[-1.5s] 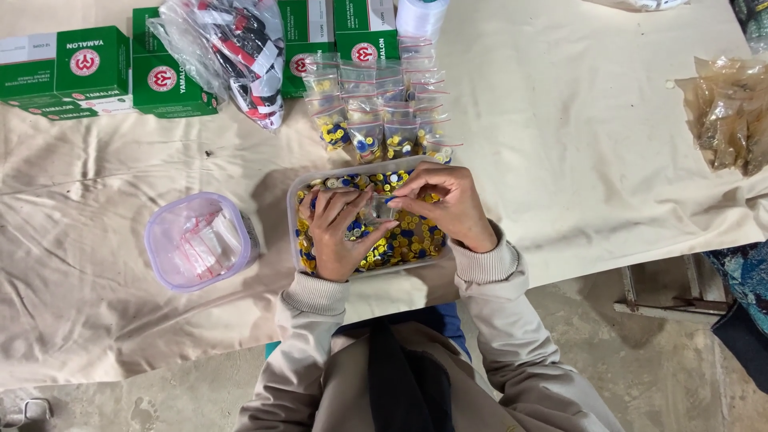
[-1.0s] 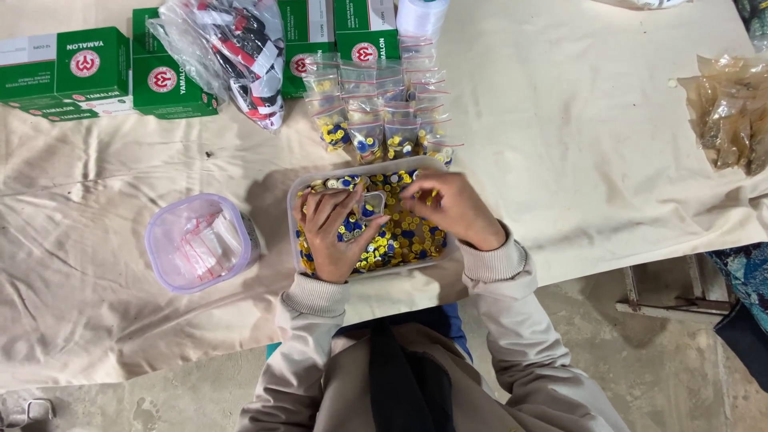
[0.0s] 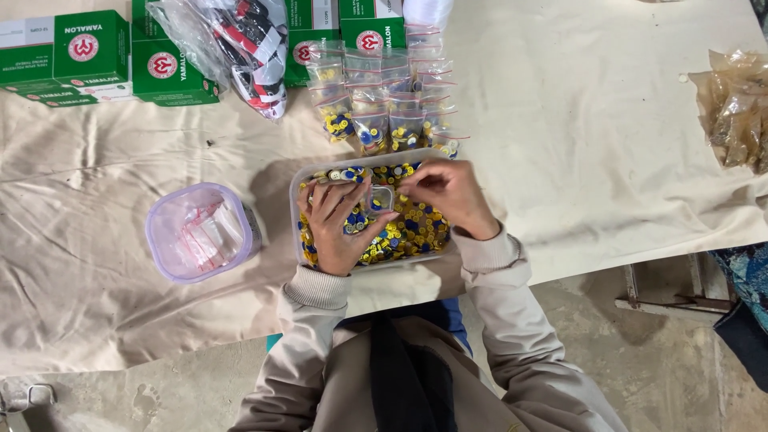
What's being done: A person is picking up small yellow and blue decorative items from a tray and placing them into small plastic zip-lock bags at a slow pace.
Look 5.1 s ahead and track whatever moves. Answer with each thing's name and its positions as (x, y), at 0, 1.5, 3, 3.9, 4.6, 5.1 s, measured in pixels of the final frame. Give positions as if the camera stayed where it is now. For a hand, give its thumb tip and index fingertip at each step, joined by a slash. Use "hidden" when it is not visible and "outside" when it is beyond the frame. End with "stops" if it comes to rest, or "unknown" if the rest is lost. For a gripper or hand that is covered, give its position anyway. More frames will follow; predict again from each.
right hand: (400, 187)/(400, 183) (392, 203)/(392, 203) (384, 190)/(384, 176) (372, 241)/(379, 240) (394, 203)/(393, 193) (387, 203)/(386, 194)

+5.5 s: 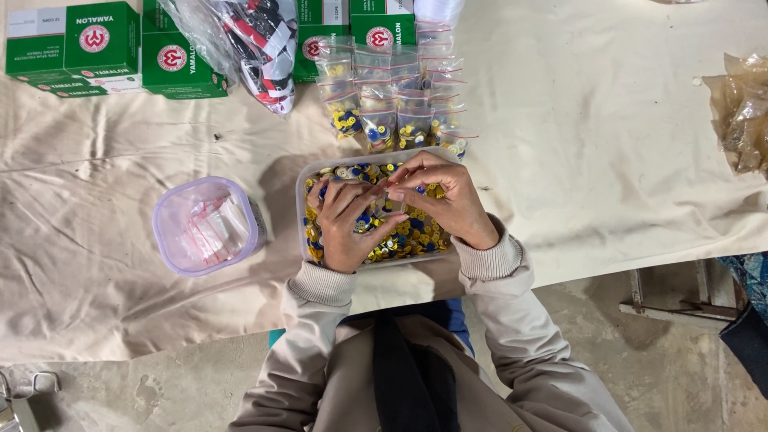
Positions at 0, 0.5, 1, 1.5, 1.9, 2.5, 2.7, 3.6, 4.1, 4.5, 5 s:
pinch of blue and white buttons: hidden hidden hidden (410, 196) (402, 198) (390, 186) (403, 168) hidden hidden hidden hidden
left hand: (406, 211)/(386, 186) (392, 203)/(373, 178) (392, 203)/(373, 178) (399, 206)/(383, 179) (398, 206)/(383, 182) (398, 204)/(383, 181) (388, 199)/(368, 177) (386, 198)/(368, 175) (401, 205)/(384, 181) stops
right hand: (389, 193)/(387, 192) (406, 224)/(402, 217) (392, 233)/(394, 228) (410, 202)/(402, 189) (405, 198)/(388, 184) (391, 200)/(385, 173) (406, 175)/(400, 165) (395, 198)/(397, 198) (403, 197)/(396, 188) (401, 197)/(391, 189) (400, 194)/(390, 187)

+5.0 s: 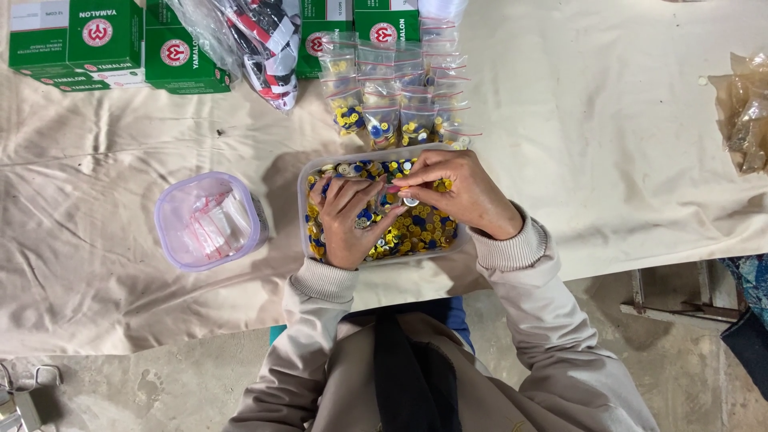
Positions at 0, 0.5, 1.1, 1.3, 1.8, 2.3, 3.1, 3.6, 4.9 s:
clear zip-lock bag with buttons: (388, 198) (388, 199) (370, 188) (373, 189) (377, 191) (392, 200) (390, 200) (385, 200) (385, 196)
left hand: (402, 200)/(386, 180) (401, 201)/(386, 180) (380, 192)/(360, 171) (382, 192)/(361, 170) (389, 195)/(367, 170) (401, 204)/(386, 182) (402, 203)/(387, 181) (402, 204)/(388, 182) (395, 201)/(377, 178)
right hand: (402, 191)/(392, 184) (394, 185)/(387, 171) (396, 216)/(395, 213) (383, 231)/(382, 221) (392, 215)/(393, 217) (410, 193)/(404, 181) (406, 197)/(398, 182) (387, 200)/(391, 183) (404, 211)/(403, 206)

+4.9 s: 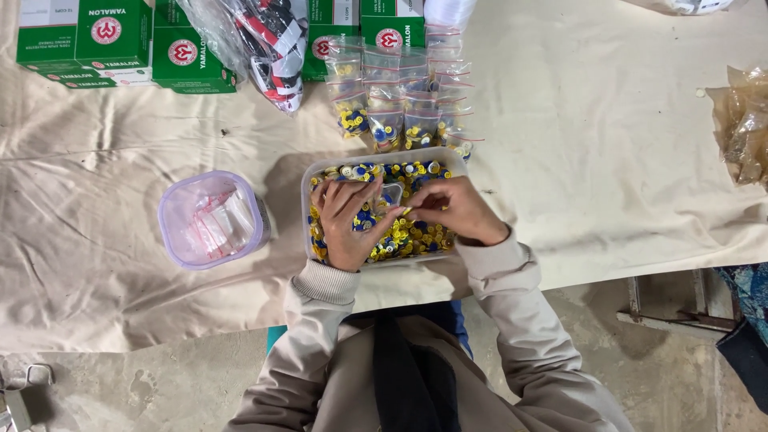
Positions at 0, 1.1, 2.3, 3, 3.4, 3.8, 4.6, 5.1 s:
right hand: (407, 212)/(406, 208) (412, 198)/(406, 190) (421, 162)/(420, 153) (387, 243)/(392, 242) (396, 229)/(397, 227) (411, 190)/(406, 181) (405, 221)/(409, 222) (399, 232)/(404, 235)

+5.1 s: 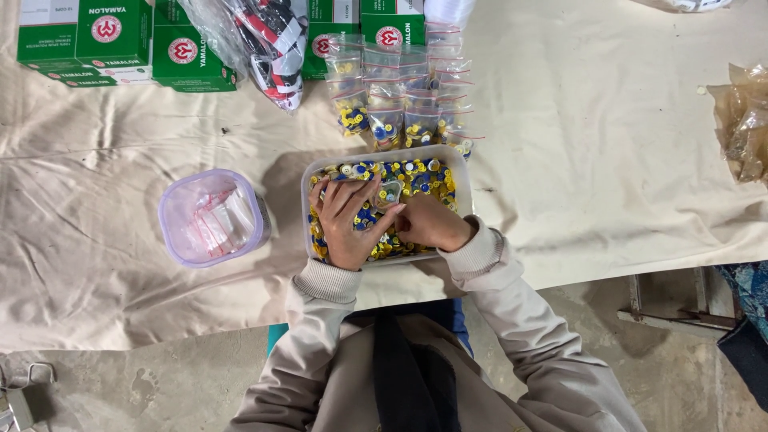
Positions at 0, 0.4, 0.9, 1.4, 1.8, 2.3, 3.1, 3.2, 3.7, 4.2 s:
clear zip-lock bag with buttons: (389, 192) (392, 195) (391, 195) (390, 196) (390, 200) (389, 186) (401, 182) (404, 186) (408, 190) (360, 118)
pinch of yellow buttons: hidden (419, 189) (404, 187) (394, 184) hidden hidden hidden hidden hidden hidden
left hand: (398, 198)/(379, 177) (403, 203)/(388, 177) (403, 202)/(387, 178) (404, 202)/(388, 180) (403, 202)/(386, 181) (406, 198)/(408, 204) (408, 167)/(417, 166) (411, 159)/(422, 153) (426, 187)/(410, 141) (365, 116)/(366, 110)
right hand: (399, 231)/(405, 234) (421, 190)/(419, 182) (405, 189)/(400, 183) (396, 184)/(393, 178) (391, 216)/(394, 199) (408, 180)/(406, 181) (402, 166)/(402, 171) (403, 163)/(403, 164) (405, 164)/(407, 167) (432, 137)/(433, 111)

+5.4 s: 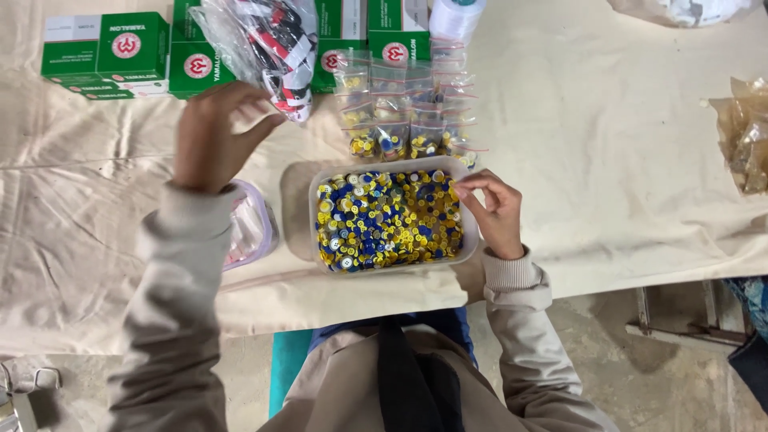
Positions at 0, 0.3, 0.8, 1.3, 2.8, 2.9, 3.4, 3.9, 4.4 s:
empty clear zip-lock bag: hidden hidden (208, 218) (379, 212) (400, 222) (385, 222) (398, 229) (410, 239) (412, 236)
left hand: (285, 117)/(271, 103) (227, 232)/(220, 210) (202, 212)/(201, 214) (376, 226)/(356, 214) (400, 244)/(395, 242) (403, 247)/(399, 250) (391, 237)/(382, 250) (427, 270)/(424, 239) (421, 255)/(413, 226)
right hand: (456, 192)/(459, 185) (465, 192)/(469, 193) (469, 193)/(470, 199) (371, 263)/(379, 249) (393, 256)/(400, 238) (396, 253)/(393, 247) (411, 243)/(410, 246) (409, 246)/(407, 249) (406, 245)/(417, 237)

